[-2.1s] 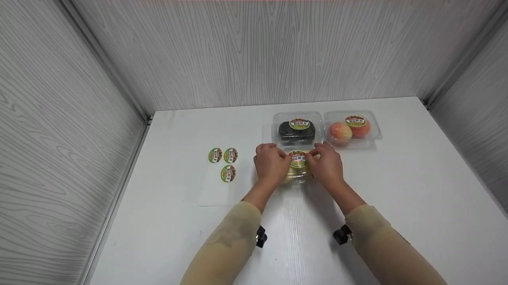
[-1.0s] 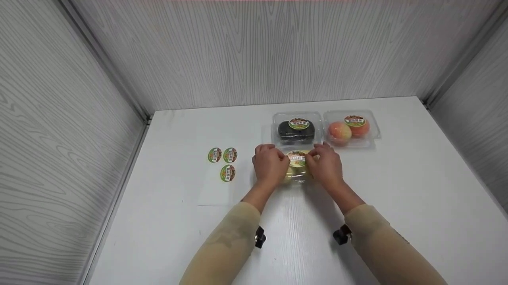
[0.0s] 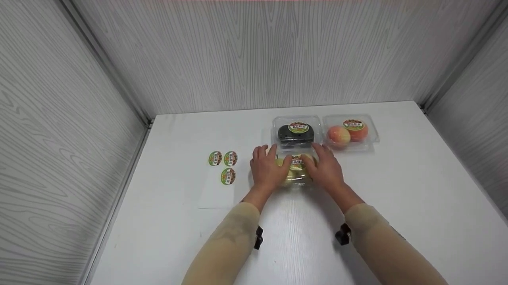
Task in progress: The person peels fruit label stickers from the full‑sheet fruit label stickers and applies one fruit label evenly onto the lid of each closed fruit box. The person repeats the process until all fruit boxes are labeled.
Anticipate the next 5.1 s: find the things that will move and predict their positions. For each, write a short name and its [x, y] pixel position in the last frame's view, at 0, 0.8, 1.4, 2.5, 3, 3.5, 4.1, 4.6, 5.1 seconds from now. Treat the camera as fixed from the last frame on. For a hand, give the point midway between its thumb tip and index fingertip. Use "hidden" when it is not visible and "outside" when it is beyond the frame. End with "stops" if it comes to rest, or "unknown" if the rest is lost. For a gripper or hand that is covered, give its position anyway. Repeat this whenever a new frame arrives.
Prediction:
right hand: [305, 145] [303, 152] [303, 153] stops

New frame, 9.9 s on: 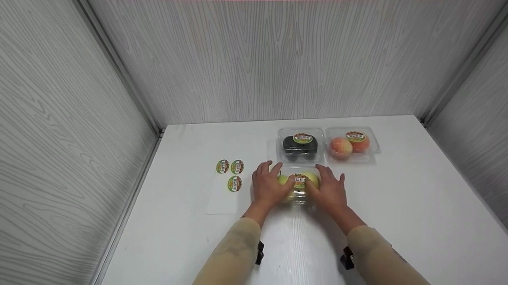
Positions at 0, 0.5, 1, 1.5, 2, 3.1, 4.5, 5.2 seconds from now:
clear plastic box of yellow pears: [298, 184] [297, 185] [298, 186] [295, 184] [287, 181] [266, 177] [251, 169] [248, 160]
oval fruit label sticker: [299, 180] [298, 180] [299, 180] [296, 179] [287, 177] [265, 172] [250, 164] [248, 155]
left hand: [284, 166] [281, 181] [282, 186] [279, 185] [270, 183] [249, 178] [235, 170] [233, 161]
right hand: [308, 169] [310, 181] [312, 187] [310, 187] [300, 183] [278, 178] [263, 168] [261, 160]

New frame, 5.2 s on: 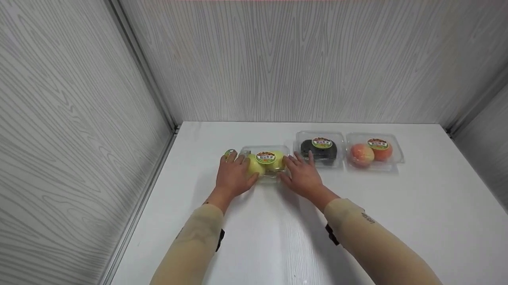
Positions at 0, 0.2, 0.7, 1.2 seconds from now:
clear plastic box of yellow pears: [265, 162] [266, 160] [266, 154] [267, 149]
oval fruit label sticker: [265, 158] [266, 155] [266, 149] [267, 144]
left hand: [250, 162] [250, 161] [251, 154] [252, 149]
right hand: [278, 163] [278, 161] [278, 154] [278, 150]

